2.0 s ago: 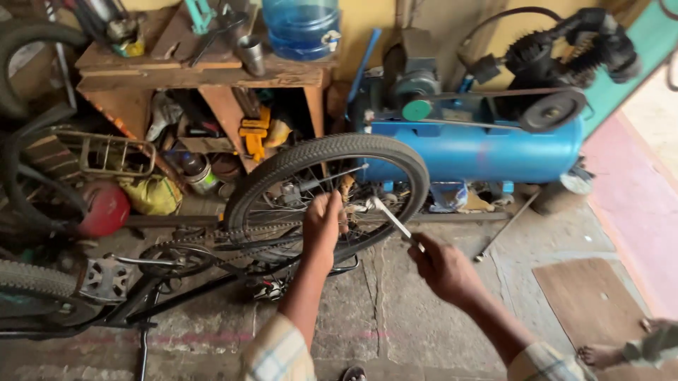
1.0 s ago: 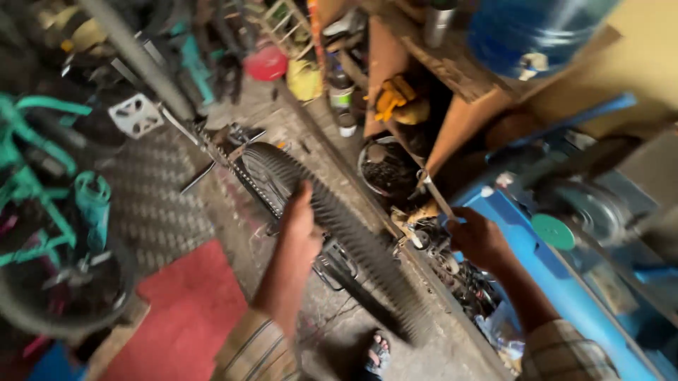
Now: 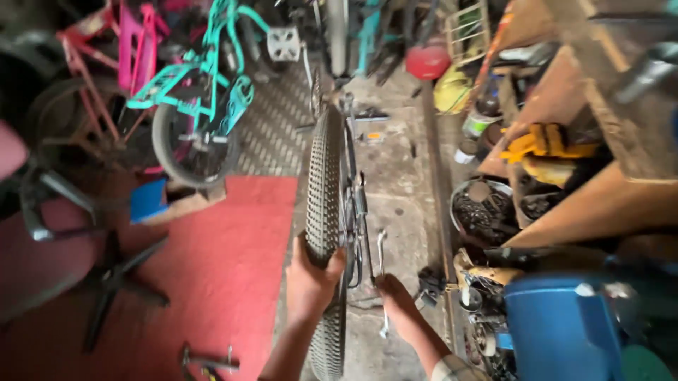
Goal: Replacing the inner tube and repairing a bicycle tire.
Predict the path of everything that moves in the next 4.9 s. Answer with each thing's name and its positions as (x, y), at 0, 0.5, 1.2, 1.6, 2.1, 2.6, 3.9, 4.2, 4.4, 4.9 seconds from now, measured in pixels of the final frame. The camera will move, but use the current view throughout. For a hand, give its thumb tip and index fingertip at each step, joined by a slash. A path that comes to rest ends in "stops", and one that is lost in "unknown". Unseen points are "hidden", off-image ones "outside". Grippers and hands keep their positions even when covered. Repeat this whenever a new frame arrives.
silver ring spanner: (383, 284) (453, 159) (381, 207) (387, 215) (375, 232) (374, 223) (401, 224) (389, 224) (399, 220) (352, 282)
bicycle rear wheel with knobby tire: (331, 233) (344, 257) (348, 258) (364, 295) (359, 296) (362, 265) (391, 240) (390, 242) (395, 254) (399, 306)
silver bicycle kickstand: (362, 217) (384, 163) (421, 90) stops
small metal axle nut: hidden hidden (367, 193) (367, 193) (369, 198) (368, 200) hidden (385, 188) (387, 194) (387, 194)
left hand: (338, 248)/(313, 232) (337, 309)/(319, 283) (335, 278)/(328, 248) (357, 300)/(338, 263) (354, 295)/(339, 269) (353, 288)/(335, 256) (367, 262)/(350, 242) (366, 266)/(350, 248) (370, 272)/(346, 245) (330, 298)/(335, 290)
right hand: (380, 278)/(372, 286) (444, 162)/(435, 158) (382, 213)/(379, 200) (382, 232)/(385, 216) (370, 237)/(373, 218) (371, 233)/(390, 219) (393, 220)/(393, 215) (389, 236)/(384, 233) (396, 226)/(396, 218) (360, 284)/(357, 273)

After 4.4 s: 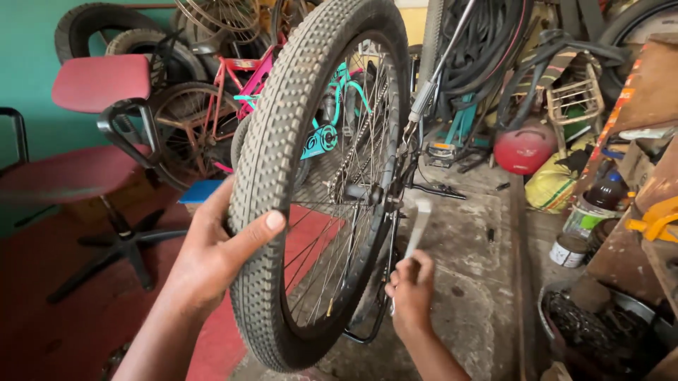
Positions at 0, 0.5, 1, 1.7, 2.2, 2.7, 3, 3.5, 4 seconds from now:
silver ring spanner: (411, 252) (167, 43) (148, 161) (187, 179) (194, 169) (222, 175) (224, 173) (234, 196) (68, 67)
bicycle rear wheel with knobby tire: (326, 190) (261, 235) (296, 202) (277, 201) (272, 185) (286, 175) (282, 168) (279, 178) (289, 178)
small metal axle nut: (292, 191) (292, 191) (292, 191) (326, 189) (321, 188) (334, 184) (332, 177) (319, 180) hidden
left hand: (278, 217)/(265, 175) (29, 20)/(61, 27) (257, 174)/(260, 197) (309, 205)/(318, 206) (306, 204)/(308, 214) (310, 221)/(320, 210) (307, 220)/(316, 220) (281, 255)/(292, 246) (316, 138)/(313, 109)
right hand: (403, 258)/(407, 250) (138, 67)/(151, 55) (248, 60)/(276, 21) (232, 85)/outside (218, 81)/outside (244, 86)/outside (241, 94)/(235, 7) (243, 96)/(235, 20) (250, 112)/(249, 30)

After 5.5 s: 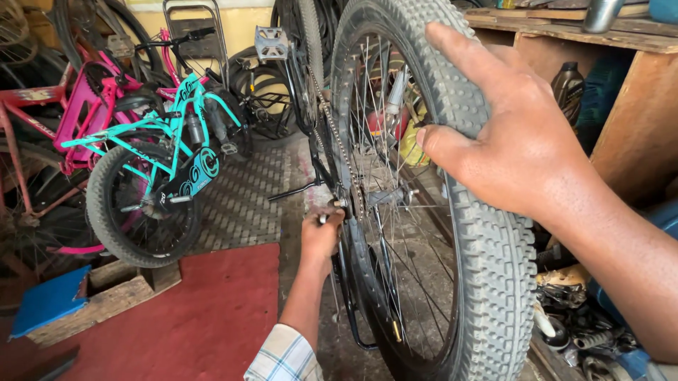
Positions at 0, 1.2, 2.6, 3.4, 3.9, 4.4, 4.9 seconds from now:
silver ring spanner: (323, 219) (347, 364) stops
bicycle rear wheel with knobby tire: (424, 196) (423, 203) (420, 199) (411, 194) (405, 195) stops
left hand: (342, 213)/(340, 213) (328, 192)/(329, 190) (337, 184)/(332, 193) (333, 191)/(329, 196) (330, 189)/(326, 196) (332, 193)/(328, 195) (330, 190)/(334, 215)
right hand: (433, 137)/(436, 27) (426, 122)/(430, 45) (418, 133)/(422, 53) (419, 139)/(420, 35) (415, 142)/(417, 36) (416, 147)/(420, 46) (419, 151)/(419, 48)

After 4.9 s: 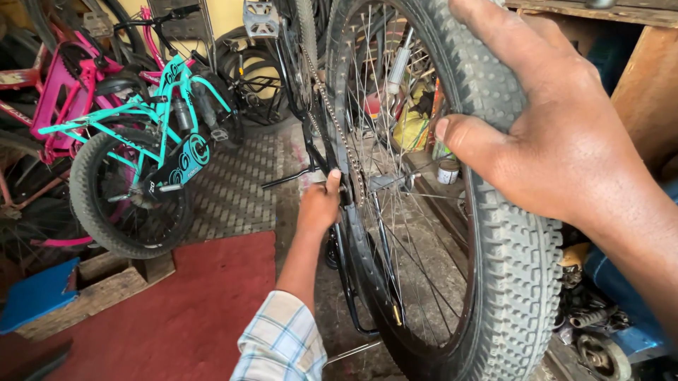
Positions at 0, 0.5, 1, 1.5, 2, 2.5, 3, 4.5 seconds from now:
bicycle rear wheel with knobby tire: (436, 182) (440, 180) (442, 182) (442, 184) (438, 183) (462, 185) (557, 151) (465, 180)
small metal axle nut: (416, 177) (416, 177) (416, 177) (416, 177) (416, 177) (416, 177) hidden (401, 179)
left hand: (333, 174)/(337, 200) (333, 177)/(331, 184) (332, 174)/(331, 199) (332, 180)/(332, 196) (323, 184)/(326, 195) (331, 186)/(330, 202) (594, 27)/outside (447, 89)/(423, 76)
right hand: (454, 126)/outside (454, 129)/outside (454, 128)/(473, 0) (454, 127)/(473, 3) (441, 130)/(457, 8) (458, 132)/(479, 8) (469, 109)/(446, 87) (414, 176)/(411, 172)

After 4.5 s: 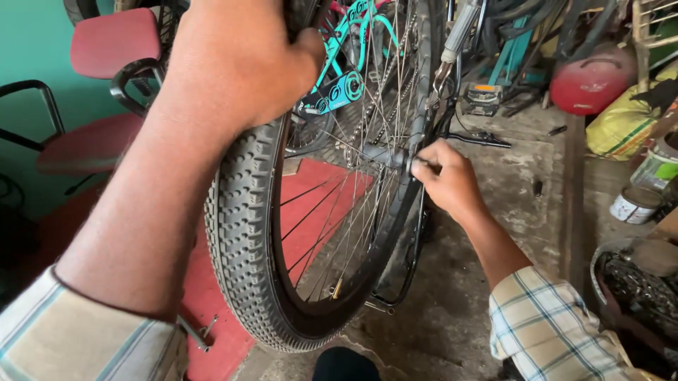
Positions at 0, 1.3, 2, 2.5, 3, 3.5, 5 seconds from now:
bicycle rear wheel with knobby tire: (328, 159) (323, 162) (317, 163) stops
left hand: (312, 38)/(286, 14) (308, 37)/(284, 11) (305, 37)/outside (298, 39)/outside (298, 38)/outside (303, 34)/outside (304, 55)/outside
right hand: (416, 163)/(421, 159) (415, 166)/(420, 154) (411, 167)/(418, 155) (416, 179)/(420, 166) (415, 181)/(418, 171) (412, 171)/(416, 161) (406, 175)/(410, 161)

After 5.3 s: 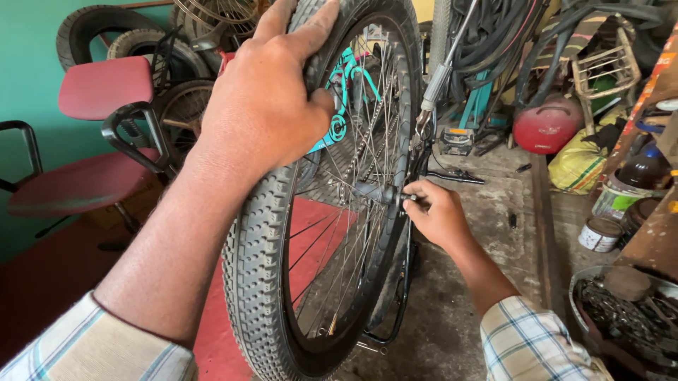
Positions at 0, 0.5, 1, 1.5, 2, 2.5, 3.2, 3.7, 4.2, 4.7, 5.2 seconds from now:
bicycle rear wheel with knobby tire: (328, 193) (324, 195) (327, 202) (317, 198) (313, 202) (314, 200) (314, 201) (337, 196) (411, 208) (455, 240) (432, 239)
small metal axle nut: (413, 198) (413, 189) (414, 199) (413, 197) (414, 203) (416, 204) (417, 203) (418, 202) (436, 217) (453, 231) (432, 223)
small metal axle nut: hidden hidden hidden hidden hidden hidden hidden hidden (318, 205) (332, 187) (318, 185)
left hand: (320, 98)/outside (314, 91)/outside (318, 98)/outside (315, 93)/(327, 6) (311, 97)/outside (314, 98)/outside (317, 96)/outside (225, 29)/(270, 43) (309, 193)/(318, 176) (337, 193)/(342, 182) (320, 188)/(324, 181)
right hand: (405, 202)/(407, 189) (406, 191)/(409, 181) (410, 199)/(412, 188) (404, 199)/(407, 189) (408, 202)/(410, 188) (408, 209)/(411, 196) (412, 200)/(413, 196) (410, 209)/(414, 194) (456, 240)/(461, 229) (448, 253)/(458, 241) (430, 246)/(443, 233)

